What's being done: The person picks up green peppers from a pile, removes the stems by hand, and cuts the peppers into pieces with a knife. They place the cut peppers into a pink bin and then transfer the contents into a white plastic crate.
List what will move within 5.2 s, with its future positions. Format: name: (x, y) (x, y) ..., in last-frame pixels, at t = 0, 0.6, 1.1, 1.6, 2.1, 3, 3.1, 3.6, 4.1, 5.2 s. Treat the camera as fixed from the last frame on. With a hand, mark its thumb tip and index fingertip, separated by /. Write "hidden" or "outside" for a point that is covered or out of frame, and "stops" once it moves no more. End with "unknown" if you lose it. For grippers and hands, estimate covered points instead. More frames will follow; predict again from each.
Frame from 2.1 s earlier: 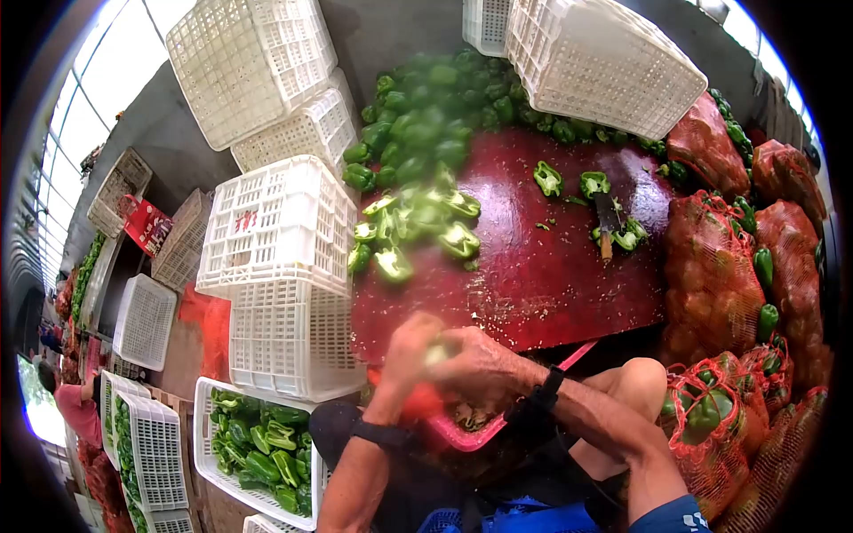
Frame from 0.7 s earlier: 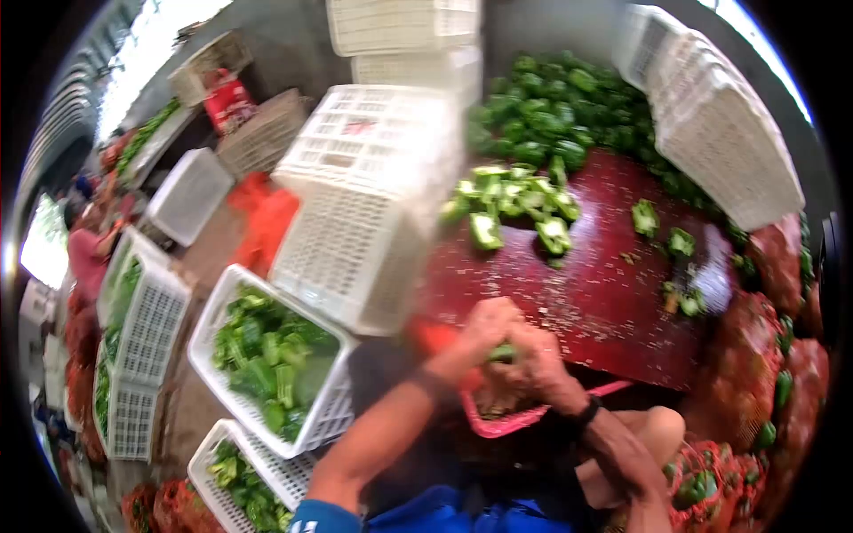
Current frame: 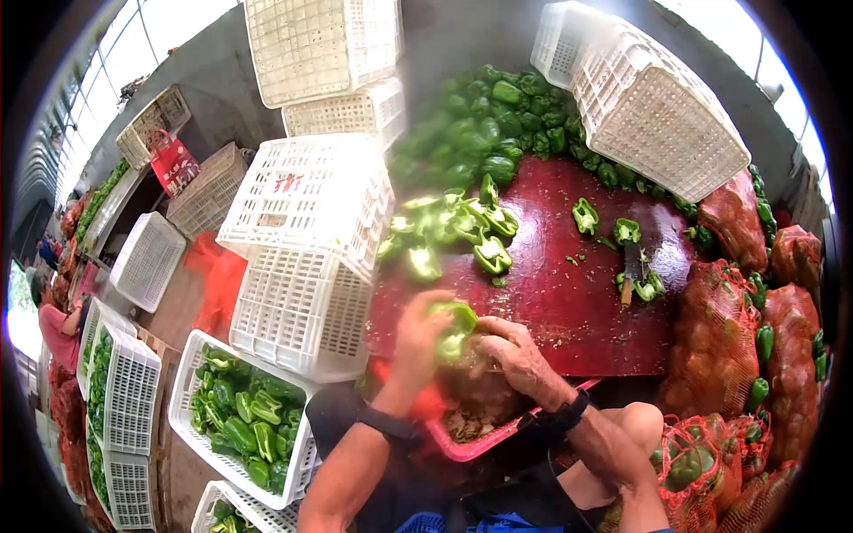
green pepper half: hidden hidden hidden hidden hidden hidden hidden (429, 261) (410, 310) (474, 350)
left hand: (448, 312)/(446, 294) (462, 325)/(467, 300) (452, 320)/(460, 309) (450, 313)/(451, 303) (442, 311)/(432, 291) (447, 404)/(449, 395) (449, 413)/(444, 405) (448, 374)/(442, 358) (408, 309)/(410, 298) (476, 316)/(497, 329)
right hand: (483, 343)/(466, 336) (457, 349)/(453, 340) (467, 354)/(463, 350) (456, 357)/(458, 332) (483, 315)/(497, 281) (419, 269)/(416, 265) (460, 256)/(456, 251) (434, 275)/(435, 261) (412, 332)/(415, 320) (486, 346)/(491, 336)

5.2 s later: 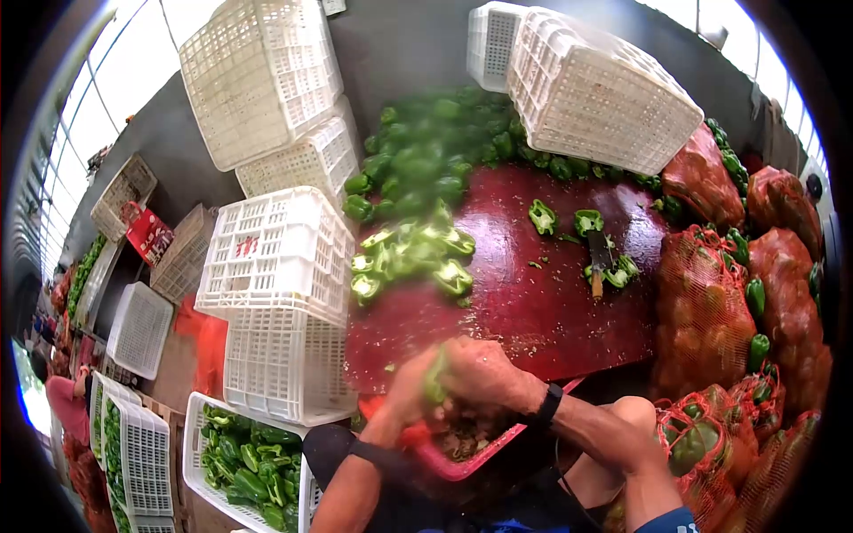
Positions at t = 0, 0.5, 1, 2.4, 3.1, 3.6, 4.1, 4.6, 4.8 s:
knife with wooden handle: (597, 260) (597, 260) (597, 260) (597, 260) (597, 260) (597, 258) (630, 245) (583, 264) (547, 274)
green pepper half: (436, 377) (433, 393) (411, 378) hidden hidden hidden hidden hidden hidden
green pepper piece: hidden hidden hidden hidden hidden hidden (581, 262) (550, 265) (501, 304)
green pepper piece: hidden hidden hidden hidden hidden hidden (600, 241) (560, 249) (501, 277)
green pepper piece: hidden hidden hidden hidden hidden hidden hidden (574, 266) (531, 293)
green pepper piece: (621, 272) (621, 272) (621, 272) (621, 272) (621, 272) (621, 272) (621, 272) (573, 287) (536, 311)
left hand: (431, 345)/(456, 353) (438, 358)/(450, 363) (397, 355)/(419, 344) (442, 399)/(436, 392) (424, 438)/(416, 427) (452, 432)/(442, 418) (484, 409)/(482, 388) (485, 414)/(482, 395) (480, 415)/(476, 402)
right hand: (446, 372)/(451, 361) (443, 375)/(449, 368) (451, 332)/(440, 324) (468, 347)/(465, 324) (439, 296)/(443, 299) (598, 269)/(613, 272) (626, 258)/(631, 253) (587, 274)/(586, 264) (555, 279)/(550, 265)

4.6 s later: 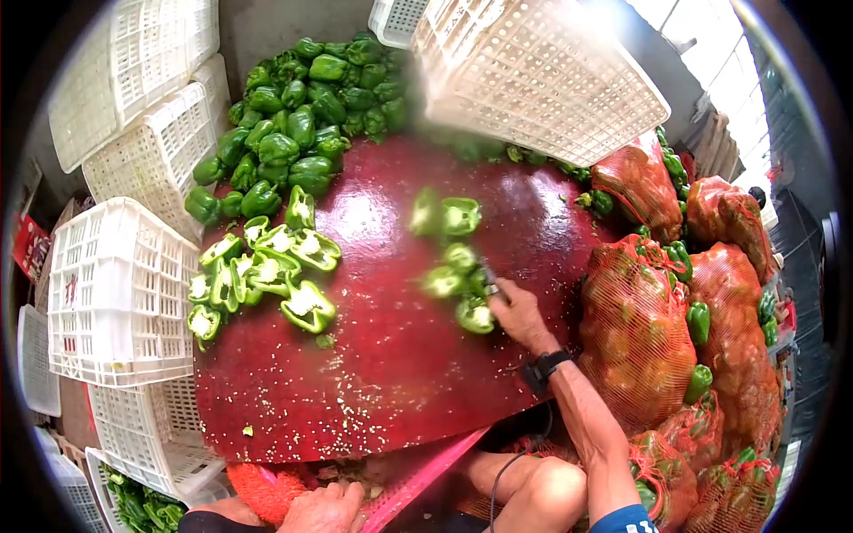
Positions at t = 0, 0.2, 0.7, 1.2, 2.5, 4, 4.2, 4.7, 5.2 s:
knife with wooden handle: (490, 282) (440, 308) (445, 223) (399, 273) (420, 273) stops
green pepper half: (425, 213) (425, 213) (396, 212) (352, 307) (241, 520) (226, 450) (231, 453) (251, 469) (284, 487)
green pepper half: (460, 216) (460, 216) (420, 232) (325, 285) (357, 312) stops
green pepper piece: (444, 281) (378, 340) (352, 382) (352, 382) (352, 382) (352, 382) (352, 382) (352, 382) (360, 388)
green pepper piece: (458, 259) (376, 300) (351, 341) stops
green pepper piece: (477, 282) (418, 326) (405, 328) stops
green pepper piece: (476, 314) (425, 357) (416, 368) stops
left hand: (367, 516)/(358, 494) (361, 513)/(354, 496) (349, 524)/(344, 496) (335, 532)/(326, 515) (209, 466)/(231, 458) (205, 437)/(207, 405) (198, 436)/(205, 398) (231, 445)/(235, 416) (271, 455)/(271, 436)
right hand: (495, 298)/(494, 283) (452, 316)/(445, 293) (449, 235)/(451, 230) (415, 297)/(415, 286) outside/(207, 493) outside/(298, 526) (325, 462)/(335, 458) (342, 360)/(343, 350) (357, 398)/(363, 391)

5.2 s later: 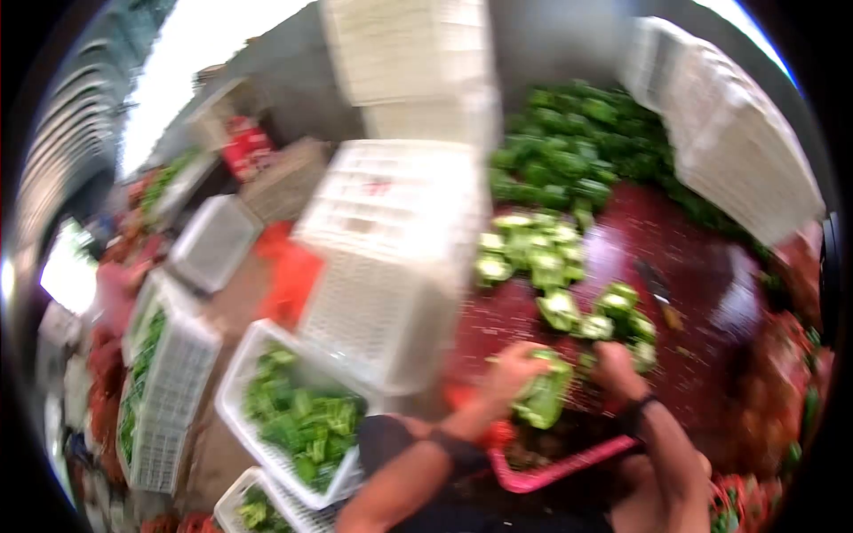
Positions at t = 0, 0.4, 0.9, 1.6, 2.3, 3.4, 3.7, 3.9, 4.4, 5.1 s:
green pepper half: (544, 392) (543, 403) (532, 416) (528, 421) (502, 421) (319, 400) hidden hidden hidden hidden
green pepper piece: (588, 362) (555, 362) hidden hidden (527, 368) (312, 339) hidden hidden hidden hidden
green pepper piece: (642, 354) (642, 354) (642, 354) (642, 354) (642, 354) (642, 354) (642, 354) (642, 354) (632, 355) (599, 369)
left hand: (549, 363)/(548, 354) (561, 365)/(550, 355) (554, 372)/(548, 378) (540, 376)/(544, 370) (519, 372)/(531, 364) (307, 343)/(323, 330) (245, 381)/(240, 373) (278, 357)/(276, 341) (555, 417)/(557, 405) (537, 374)/(542, 370)
right hand: (591, 364)/(597, 360) (566, 367)/(578, 358) (552, 373)/(548, 360) (542, 369)/(550, 359) (567, 368)/(564, 371) (535, 368)/(533, 374) (627, 311)/(626, 314) (662, 337)/(663, 336) (634, 349)/(648, 352) (524, 398)/(528, 381)

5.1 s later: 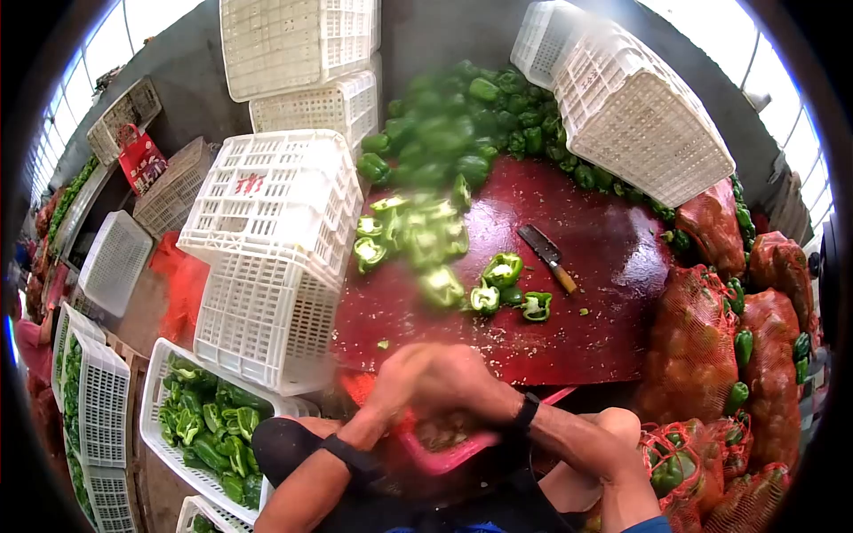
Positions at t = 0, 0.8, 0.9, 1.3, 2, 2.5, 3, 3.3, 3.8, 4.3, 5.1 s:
green pepper piece: (484, 298) (484, 298) (484, 298) (484, 298) (484, 298) (474, 314) (402, 368) (397, 367) (395, 370) (373, 357) (388, 365)
green pepper piece: (493, 340) (422, 372) (418, 374) (403, 371) (403, 392) (410, 400) (406, 408) (402, 409) (393, 405) (387, 387) (393, 395)
left hand: (425, 352)/(431, 348) (415, 355)/(426, 350) (401, 343)/(425, 349) (395, 340)/(411, 337) (409, 367)/(409, 362) (421, 367)/(417, 374) (420, 364)/(418, 365) (415, 361)/(417, 368) (402, 363)/(404, 369) (384, 359)/(383, 349) (396, 370)/(392, 344)
right hand: (418, 378)/(419, 361) (448, 361)/(434, 357) (454, 357)/(441, 353) (440, 355)/(435, 348) (490, 295)/(484, 288) (477, 318)/(487, 313) (416, 379)/(419, 372) (408, 382)/(413, 372) (417, 377)/(412, 380) (439, 348)/(450, 341) (447, 301)/(460, 292)

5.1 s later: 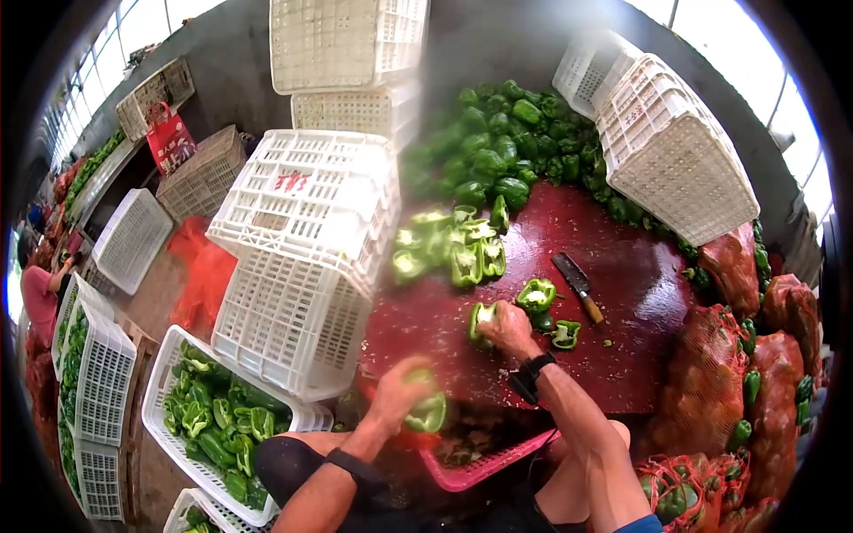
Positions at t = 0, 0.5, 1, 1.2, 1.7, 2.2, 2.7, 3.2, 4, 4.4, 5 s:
green pepper half: (482, 324) (434, 368) (431, 376) (432, 382) (440, 386) (410, 386) (422, 383) hidden hidden hidden hidden
green pepper piece: (426, 413) (430, 420) (428, 431) (426, 438) (412, 443) (408, 423) (432, 431) (426, 417) hidden hidden hidden
left hand: (431, 388)/(427, 362) (432, 374)/(438, 374) (439, 383)/(440, 387) (442, 389)/(444, 386) (427, 407)/(438, 387) (410, 379)/(416, 368) (429, 381)/(443, 383) (425, 378)/(428, 385) (148, 395)/(154, 391) (183, 457)/(164, 454) (216, 478)/(210, 475)
right hand: (481, 322)/(494, 315) (440, 377)/(443, 373) (439, 393)/(450, 385) (436, 407)/(444, 401) (457, 399)/(449, 391) (465, 408)/(470, 398) (425, 401)/(424, 374) (468, 376)/(471, 346) (286, 406)/(279, 385) (413, 383)/(414, 382) (273, 402)/(274, 398)

